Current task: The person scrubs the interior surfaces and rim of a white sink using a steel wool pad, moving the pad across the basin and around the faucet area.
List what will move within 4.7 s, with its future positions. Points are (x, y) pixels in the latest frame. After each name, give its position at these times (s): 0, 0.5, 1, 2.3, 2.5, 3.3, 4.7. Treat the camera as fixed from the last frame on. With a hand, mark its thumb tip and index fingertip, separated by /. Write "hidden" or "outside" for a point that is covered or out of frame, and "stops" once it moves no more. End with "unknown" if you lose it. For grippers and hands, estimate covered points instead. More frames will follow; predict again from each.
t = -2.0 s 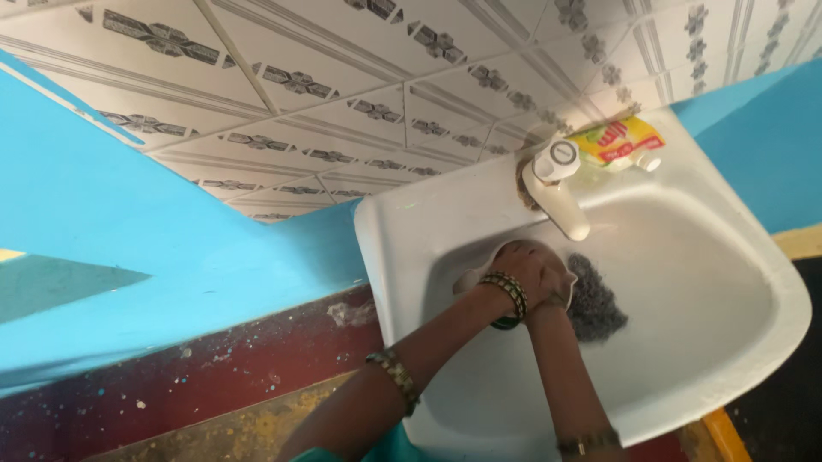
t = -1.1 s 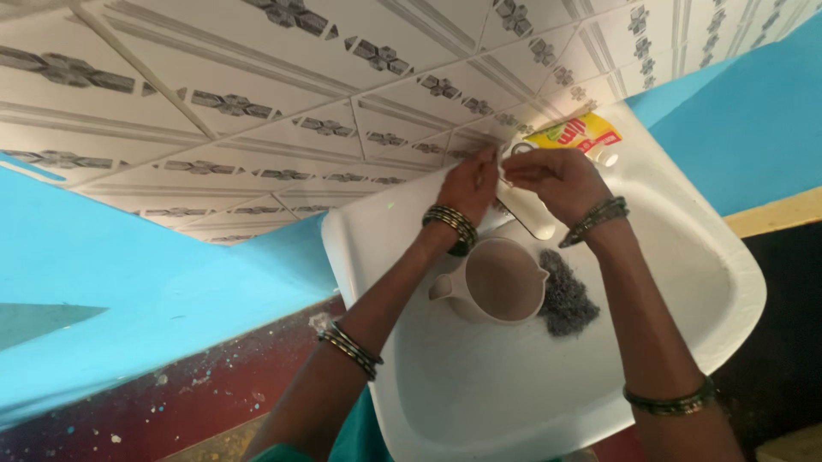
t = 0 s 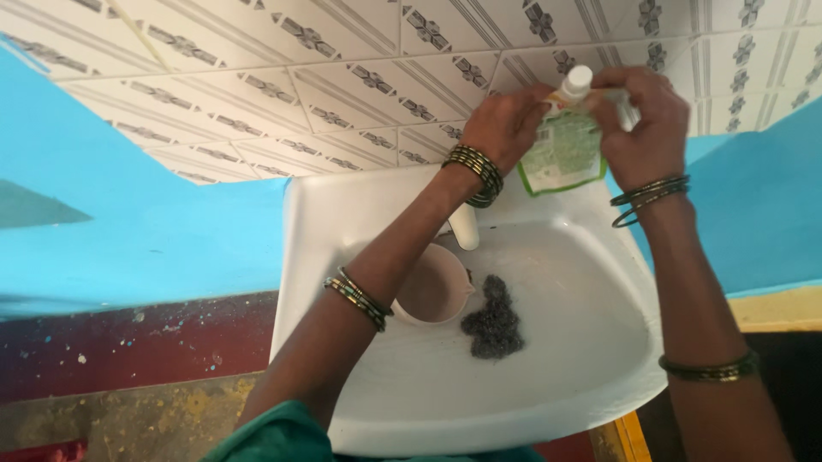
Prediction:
yellow-green dish soap pouch: (563, 144) (424, 141) (376, 176) (369, 180) stops
left hand: (541, 106)/(554, 89) (402, 93)/(415, 83) (343, 144)/(356, 133) (448, 268)/(452, 267) (454, 241)/(449, 236) (525, 153)/(529, 144) (521, 186)/(520, 152)
right hand: (597, 112)/(598, 90) (447, 149)/(454, 138) (401, 166)/(415, 163) (432, 250)/(423, 247) (454, 239)/(439, 234) (533, 163)/(523, 161) (541, 201)/(555, 165)

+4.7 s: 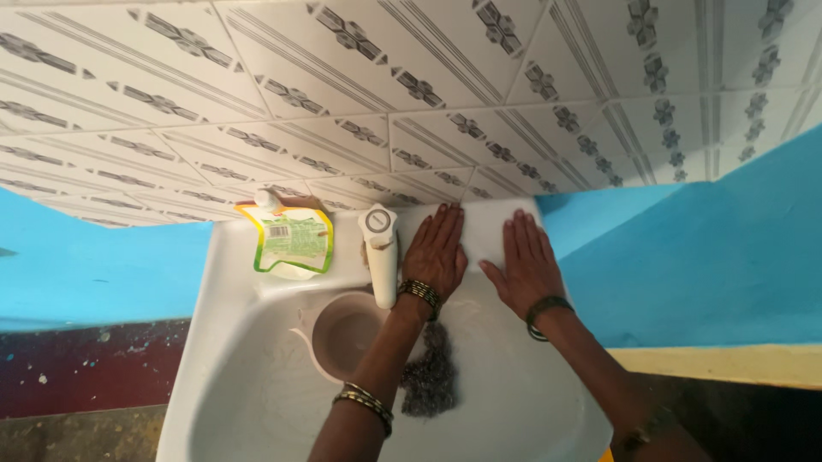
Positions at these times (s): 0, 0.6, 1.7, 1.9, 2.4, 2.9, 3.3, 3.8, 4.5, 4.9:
left hand: (458, 248)/(457, 212) (461, 252)/(460, 219) (360, 313)/(381, 319) (361, 320)/(388, 327) (440, 242)/(418, 217) (459, 253)/(428, 221) (483, 248)/(481, 218) (504, 262)/(507, 232) (514, 267)/(521, 235) (476, 285)/(485, 270)
right hand: (481, 263)/(497, 223) (473, 250)/(484, 215) (386, 320)/(378, 322) (408, 326)/(401, 331) (431, 234)/(430, 229) (436, 245)/(447, 213) (474, 237)/(505, 206) (523, 248)/(511, 216) (531, 308)/(525, 266) (491, 293)/(485, 271)

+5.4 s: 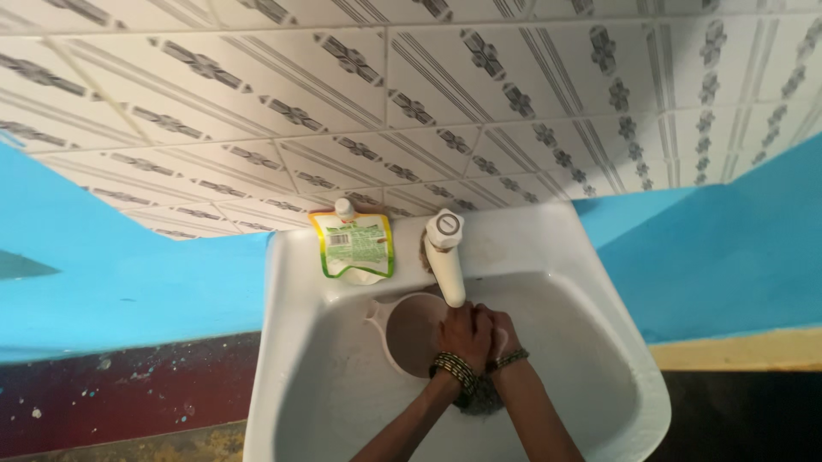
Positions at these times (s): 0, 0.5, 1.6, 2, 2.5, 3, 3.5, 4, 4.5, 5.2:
left hand: (480, 309)/(478, 313) (410, 316)/(421, 327) (544, 260)/(540, 227) (536, 264)/(534, 231) (540, 277)/(540, 243) (594, 380)/(593, 344) (432, 317)/(431, 316) (416, 318)/(436, 322) (527, 347)/(530, 354) (602, 399)/(598, 393)
right hand: (469, 319)/(461, 319) (424, 332)/(414, 325) (544, 275)/(533, 241) (570, 312)/(555, 277) (584, 366)/(565, 337) (583, 395)/(584, 389) (441, 321)/(429, 317) (462, 316)/(443, 327) (535, 360)/(542, 366) (615, 443)/(610, 432)

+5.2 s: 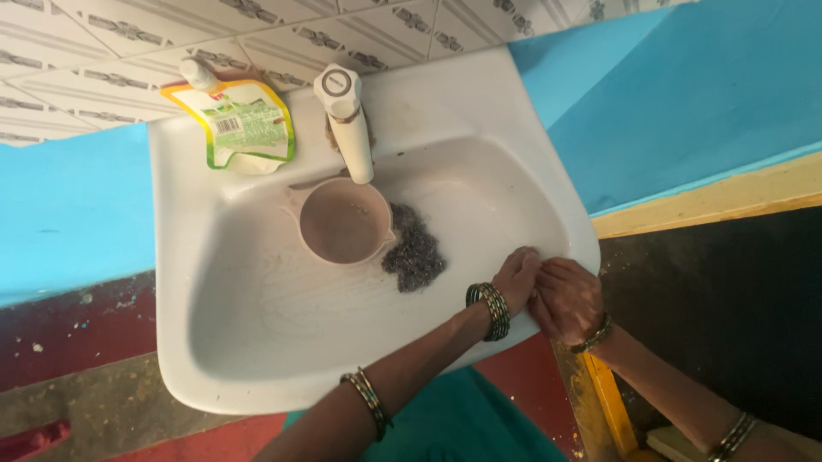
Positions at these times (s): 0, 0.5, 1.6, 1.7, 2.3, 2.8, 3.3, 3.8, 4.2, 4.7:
left hand: (533, 256)/(535, 253) (502, 279)/(507, 276) (361, 199)/(375, 213) (360, 203)/(375, 219) (461, 240)/(468, 249) (494, 284)/(503, 295) (409, 321)/(416, 327) (369, 245)/(380, 248) (383, 229)/(386, 241) (383, 214)/(391, 228)
right hand: (529, 289)/(527, 281) (478, 324)/(482, 312) (370, 206)/(357, 213) (370, 205)/(357, 211) (459, 220)/(464, 245) (501, 305)/(495, 293) (345, 384)/(361, 386) (375, 260)/(379, 242) (370, 223)/(370, 216) (372, 229)/(374, 222)

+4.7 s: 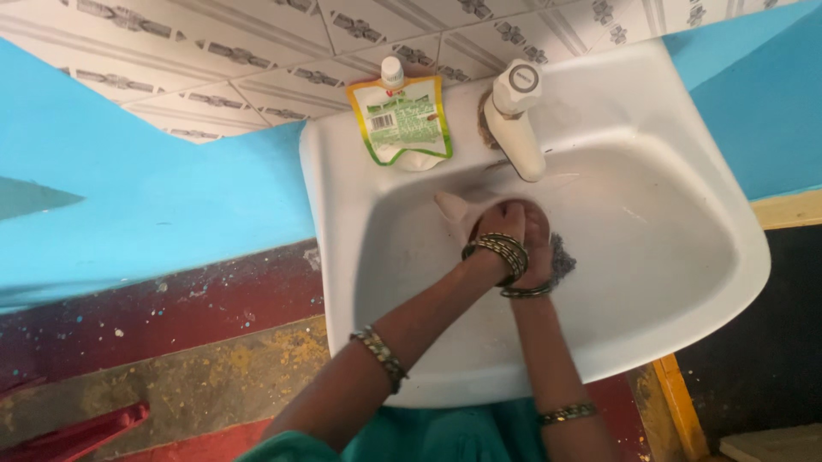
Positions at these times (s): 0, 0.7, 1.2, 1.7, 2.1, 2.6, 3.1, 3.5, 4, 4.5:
pale pink plastic mug: (501, 231) (501, 231) (501, 231) (501, 231) (501, 231) (501, 231) (501, 231) (501, 231) (497, 219) (477, 261)
left hand: (509, 201)/(509, 216) (524, 325)/(512, 322) (464, 311)/(457, 315) (457, 262)/(451, 265) (487, 216)/(473, 223) (521, 230)/(504, 230) (442, 262)/(425, 273) (455, 265)/(441, 275) (476, 260)/(484, 244) (500, 300)/(514, 285)
right hand: (515, 213)/(511, 206) (532, 359)/(530, 332) (390, 416)/(409, 353) (411, 311)/(421, 310) (488, 199)/(480, 204) (520, 224)/(504, 220) (386, 308)/(383, 304) (419, 385)/(405, 350) (557, 294)/(537, 282) (496, 218)/(480, 223)

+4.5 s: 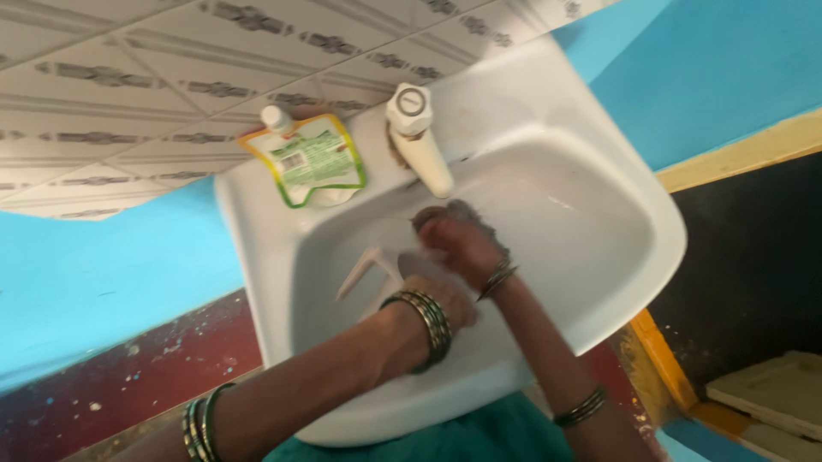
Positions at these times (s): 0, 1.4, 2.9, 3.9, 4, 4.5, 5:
pale pink plastic mug: (417, 282) (575, 216) (411, 241) (427, 225) (427, 225) (427, 225) (424, 217)
grey steel wool pad: (478, 228) (478, 228) (471, 221) (512, 280) (498, 256) stops
left hand: (454, 313)/(469, 294) (547, 298)/(544, 291) (439, 299)/(428, 282) (450, 203)/(444, 197) (430, 169)/(422, 157) (394, 118)/(392, 130) (416, 176)/(410, 159)
right hand: (442, 229)/(429, 236) (575, 226)/(562, 201) (493, 253)/(479, 227) (496, 260)/(499, 229) (480, 173)/(488, 153) (395, 105)/(402, 71) (405, 127)/(399, 89)

